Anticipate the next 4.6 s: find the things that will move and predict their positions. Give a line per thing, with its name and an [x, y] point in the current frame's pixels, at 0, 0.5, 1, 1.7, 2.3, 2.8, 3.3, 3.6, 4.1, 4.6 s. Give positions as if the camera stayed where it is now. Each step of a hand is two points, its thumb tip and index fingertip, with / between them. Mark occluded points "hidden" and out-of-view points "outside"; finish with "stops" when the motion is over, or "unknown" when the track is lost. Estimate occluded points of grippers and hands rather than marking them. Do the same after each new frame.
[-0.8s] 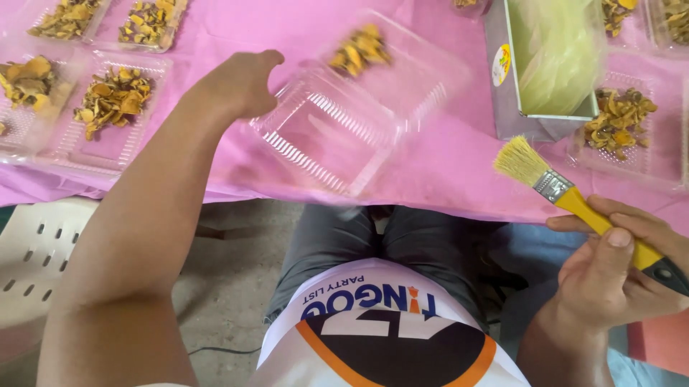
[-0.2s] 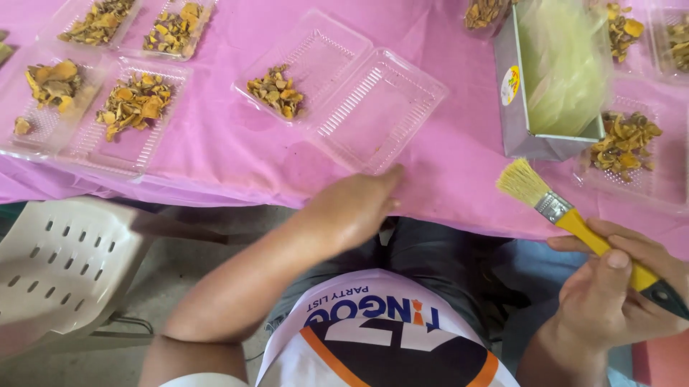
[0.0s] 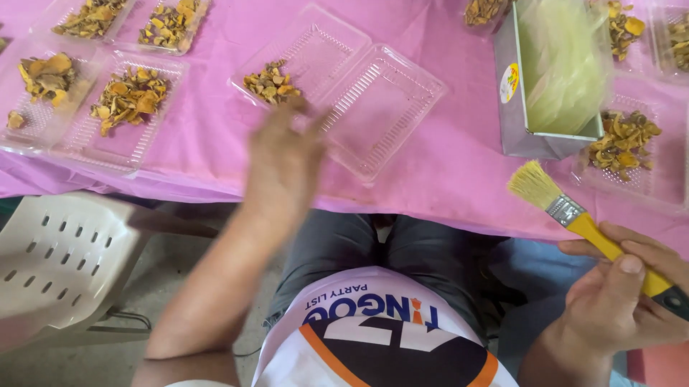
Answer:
clear plastic clamshell container with dried slices: [338, 92] [345, 95] [402, 118] [409, 146] [408, 139] [432, 142] [430, 134] [434, 138] [428, 140] [411, 134]
yellow-handled paintbrush: [592, 233] [593, 240] [585, 236] [469, 157] [437, 140] [437, 140] [437, 140] [437, 142] [453, 151] [481, 165]
left hand: [334, 136]/[338, 128] [298, 145]/[293, 115] [368, 182]/[376, 174] [358, 211]/[355, 173] [340, 208]/[324, 154] [376, 202]/[361, 164] [372, 202]/[375, 161] [356, 198]/[363, 176] [359, 197]/[363, 184] [336, 192]/[343, 181]
right hand: [636, 253]/[630, 243] [613, 255]/[611, 245] [615, 254]/[612, 243] [488, 211]/[456, 184] [520, 185]/[524, 171] [571, 173]/[569, 157] [416, 221]/[421, 179] [422, 201]/[435, 192] [435, 206]/[446, 195] [538, 153]/[546, 122]

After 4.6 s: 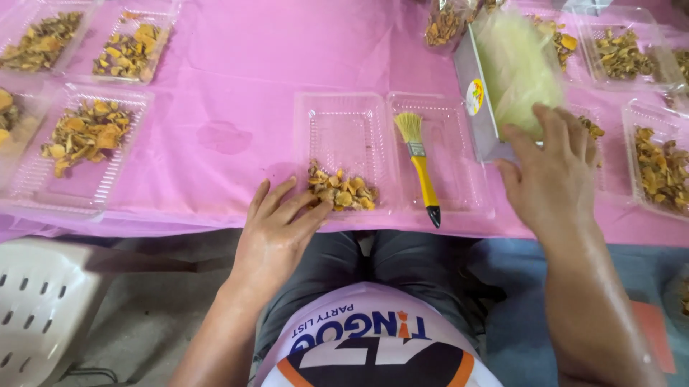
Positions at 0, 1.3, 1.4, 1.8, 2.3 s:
clear plastic clamshell container with dried slices: [388, 155] [407, 168] [412, 169] [421, 176] [435, 173]
metal loaf tin with green plastic bags: [506, 91] [554, 57] [500, 48] [399, 49] [420, 43]
left hand: [319, 217]/[326, 206] [323, 220]/[333, 213] [331, 221]/[338, 213] [335, 228]/[341, 219] [344, 227]/[354, 210]
right hand: [503, 163]/[507, 135] [579, 105]/[586, 99] [538, 91]/[545, 86] [460, 76]/[461, 75] [502, 62]/[482, 47]

